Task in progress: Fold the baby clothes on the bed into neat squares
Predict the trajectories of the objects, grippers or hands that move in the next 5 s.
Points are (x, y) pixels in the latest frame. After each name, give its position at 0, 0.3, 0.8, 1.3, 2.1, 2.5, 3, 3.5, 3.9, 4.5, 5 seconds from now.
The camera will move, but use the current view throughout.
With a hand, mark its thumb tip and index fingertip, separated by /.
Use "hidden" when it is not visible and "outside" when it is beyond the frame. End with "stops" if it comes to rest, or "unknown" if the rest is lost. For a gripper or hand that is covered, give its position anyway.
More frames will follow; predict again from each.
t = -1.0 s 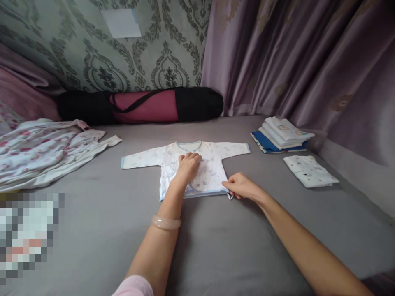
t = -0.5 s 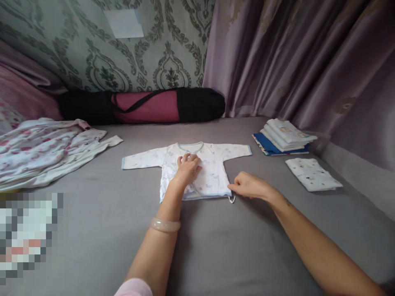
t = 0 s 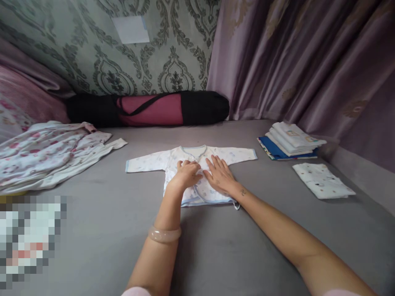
left hand: (200, 176)/(201, 174) (206, 151)/(205, 150) (208, 148)/(209, 146) (213, 157)/(218, 157) (222, 166)/(218, 154) (213, 168)/(215, 162) (214, 180)/(212, 167) (212, 181)/(211, 170) (163, 189)/(158, 196) (162, 200)/(161, 205) (163, 200)/(161, 205)
right hand: (205, 172)/(207, 159) (203, 174)/(204, 161) (203, 174)/(204, 161) (202, 179)/(204, 165) (188, 228)/(188, 201) (223, 181)/(216, 180) (222, 193)/(217, 176) (239, 233)/(229, 218) (190, 188)/(185, 191) (173, 189)/(173, 179) (167, 195)/(171, 180)

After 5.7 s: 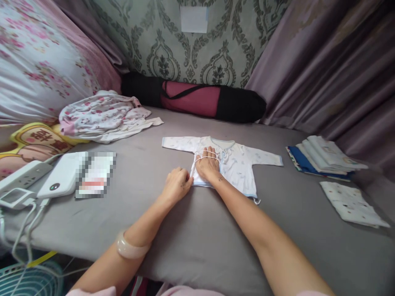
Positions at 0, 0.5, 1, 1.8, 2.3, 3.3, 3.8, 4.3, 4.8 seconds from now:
left hand: (191, 178)/(188, 182) (190, 177)/(187, 181) (188, 178)/(187, 181) (222, 200)/(223, 188) (216, 192)/(213, 175) (235, 153)/(238, 150) (250, 162)/(245, 149) (252, 164)/(246, 149) (242, 157)/(243, 145)
right hand: (198, 157)/(205, 149) (194, 175)/(200, 162) (197, 209)/(195, 194) (226, 180)/(219, 175) (217, 179)/(217, 164) (275, 156)/(279, 157) (280, 153)/(278, 153) (272, 137)/(274, 136) (251, 138)/(253, 137)

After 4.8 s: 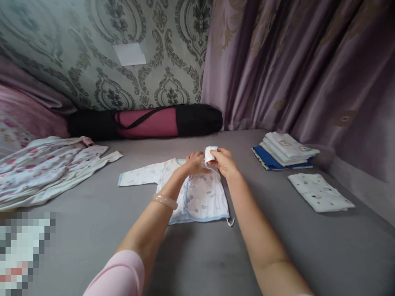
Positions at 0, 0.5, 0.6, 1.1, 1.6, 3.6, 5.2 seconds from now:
left hand: (209, 172)/(209, 158) (187, 161)/(186, 157) (187, 164)/(186, 156) (188, 171)/(192, 159) (186, 174)/(190, 162) (128, 176)/(127, 177) (162, 149)/(159, 154)
right hand: (210, 152)/(210, 150) (210, 153)/(206, 153) (212, 154)/(208, 153) (192, 175)/(189, 163) (198, 170)/(204, 160) (160, 173)/(166, 162) (175, 164)/(170, 162)

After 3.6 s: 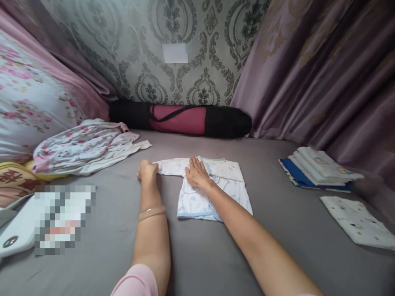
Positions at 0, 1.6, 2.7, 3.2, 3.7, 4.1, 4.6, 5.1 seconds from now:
left hand: (157, 165)/(155, 166) (196, 146)/(192, 150) (187, 164)/(192, 158) (190, 167)/(195, 160) (206, 162)/(204, 159) (206, 168)/(199, 159) (203, 170)/(195, 159) (200, 169)/(195, 159)
right hand: (186, 168)/(191, 159) (202, 163)/(196, 159) (221, 167)/(219, 158) (226, 168)/(223, 160) (200, 176)/(198, 163) (214, 172)/(217, 163) (217, 172)/(223, 164) (225, 174)/(223, 165)

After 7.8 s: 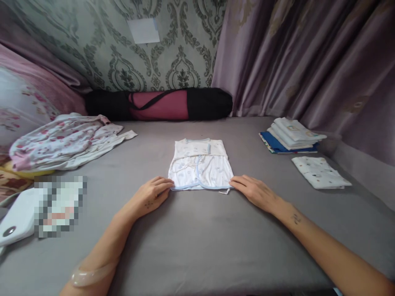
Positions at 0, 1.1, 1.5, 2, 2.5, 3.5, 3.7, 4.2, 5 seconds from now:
white baby shirt with blue trim: (200, 165) (201, 148) (199, 144) stops
left hand: (168, 190)/(177, 187) (170, 161)/(171, 160) (172, 147)/(173, 146) (177, 141)/(179, 139) (177, 140)/(178, 141) (198, 149)/(195, 142) (196, 149)/(191, 142) (186, 148)/(181, 141) (176, 142)/(176, 138)
right hand: (241, 188)/(228, 186) (233, 163)/(229, 163) (227, 145)/(225, 144) (221, 141)/(219, 139) (222, 140)/(222, 139) (200, 150)/(197, 144) (203, 149)/(200, 143) (210, 145)/(211, 139) (228, 141)/(232, 135)

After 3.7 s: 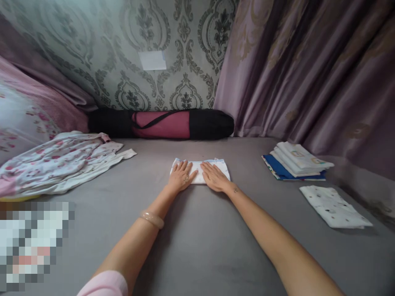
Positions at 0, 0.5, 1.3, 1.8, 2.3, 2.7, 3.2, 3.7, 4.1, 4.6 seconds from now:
left hand: (196, 172)/(192, 163) (186, 171)/(181, 162) (176, 164)/(176, 159) (179, 168)/(179, 162) (178, 167)/(179, 162) (176, 166)/(179, 161) (173, 164)/(176, 160) (169, 163)/(174, 160) (168, 162)/(173, 159) (172, 164)/(176, 162)
right hand: (203, 173)/(201, 165) (212, 168)/(212, 160) (230, 165)/(233, 158) (213, 168)/(216, 160) (198, 168)/(201, 159) (199, 168)/(202, 161) (191, 171)/(193, 162) (180, 170)/(184, 161) (173, 167)/(176, 159) (179, 168)/(180, 160)

